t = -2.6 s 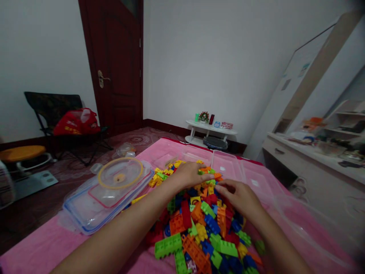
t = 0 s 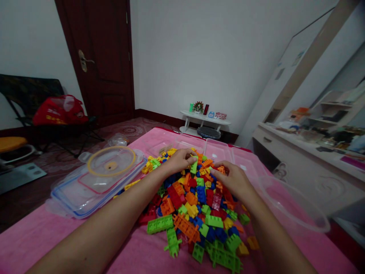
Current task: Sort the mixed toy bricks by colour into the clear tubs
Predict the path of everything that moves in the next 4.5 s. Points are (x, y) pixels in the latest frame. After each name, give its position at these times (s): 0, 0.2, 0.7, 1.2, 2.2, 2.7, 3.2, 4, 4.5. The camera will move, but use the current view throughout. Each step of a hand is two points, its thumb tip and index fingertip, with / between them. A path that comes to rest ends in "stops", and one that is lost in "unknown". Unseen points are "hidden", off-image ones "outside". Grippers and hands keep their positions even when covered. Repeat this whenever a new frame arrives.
long red toy brick: hidden hidden hidden (223, 185) (205, 164) (181, 176) hidden hidden hidden
left hand: (197, 159)/(198, 158) (198, 154)/(197, 156) (192, 185)/(197, 179) (201, 174)/(203, 168) (205, 154)/(211, 162) (191, 168)/(191, 167) (185, 170)/(189, 166) (188, 166)/(190, 162) (189, 175)/(193, 169)
right hand: (212, 170)/(213, 168) (211, 168)/(210, 165) (224, 205)/(213, 193) (228, 185)/(227, 183) (213, 167)/(213, 164) (212, 183)/(213, 184) (190, 198)/(178, 183) (182, 200)/(174, 194) (203, 200)/(199, 190)

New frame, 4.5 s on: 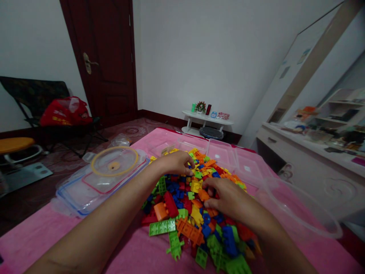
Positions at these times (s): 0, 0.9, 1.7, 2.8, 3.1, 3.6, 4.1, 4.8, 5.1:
orange toy brick: hidden hidden hidden (206, 169) (192, 154) (164, 144) stops
bunch of orange toy bricks: hidden hidden hidden hidden hidden hidden hidden (209, 176) (221, 182)
left hand: (192, 176)/(196, 169) (190, 161)/(192, 157) (207, 174)/(204, 177) (213, 154)/(218, 166) (195, 143)/(196, 146) (190, 146)/(190, 143) (204, 177)/(207, 176) (199, 175)/(203, 173) (202, 172)/(207, 169)
right hand: (207, 201)/(202, 191) (218, 177)/(217, 177) (215, 181)/(206, 167) (205, 167)/(206, 167) (210, 163)/(212, 153) (222, 163)/(219, 160) (211, 177)/(207, 163) (214, 179)/(209, 173) (222, 189)/(229, 188)

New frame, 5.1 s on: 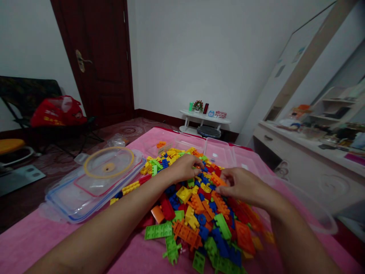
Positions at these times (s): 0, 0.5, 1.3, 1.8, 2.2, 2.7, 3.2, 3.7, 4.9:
bunch of orange toy bricks: (218, 181) (222, 178) (207, 166) (184, 147) (172, 144) (159, 141) stops
small red toy bricks: hidden hidden hidden hidden hidden hidden (212, 181) (220, 159) (205, 170)
left hand: (199, 171)/(204, 169) (210, 174)/(213, 172) (222, 176)/(218, 173) (187, 145)/(186, 143) unknown
right hand: (219, 189)/(226, 188) (226, 183)/(228, 182) (209, 180)/(209, 175) (211, 170)/(209, 156) (207, 171)/(205, 160) (206, 197)/(194, 184) (212, 189)/(212, 188) (219, 164)/(221, 164) (226, 159)/(225, 152)

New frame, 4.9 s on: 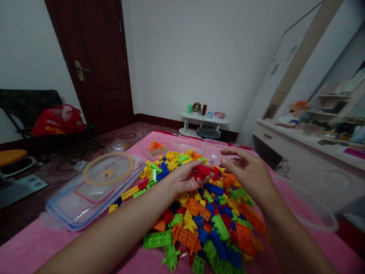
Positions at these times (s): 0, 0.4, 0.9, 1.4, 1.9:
small red toy bricks: (202, 172) (187, 138) (190, 146) stops
left hand: (201, 160)/(210, 165) (190, 125)/(190, 129) (201, 163)/(202, 159) (197, 173)/(201, 175) (200, 181)/(203, 182)
right hand: (221, 160)/(220, 153) (234, 153)/(232, 150) (222, 174)/(216, 170) (220, 191)/(218, 185) (218, 198)/(217, 193)

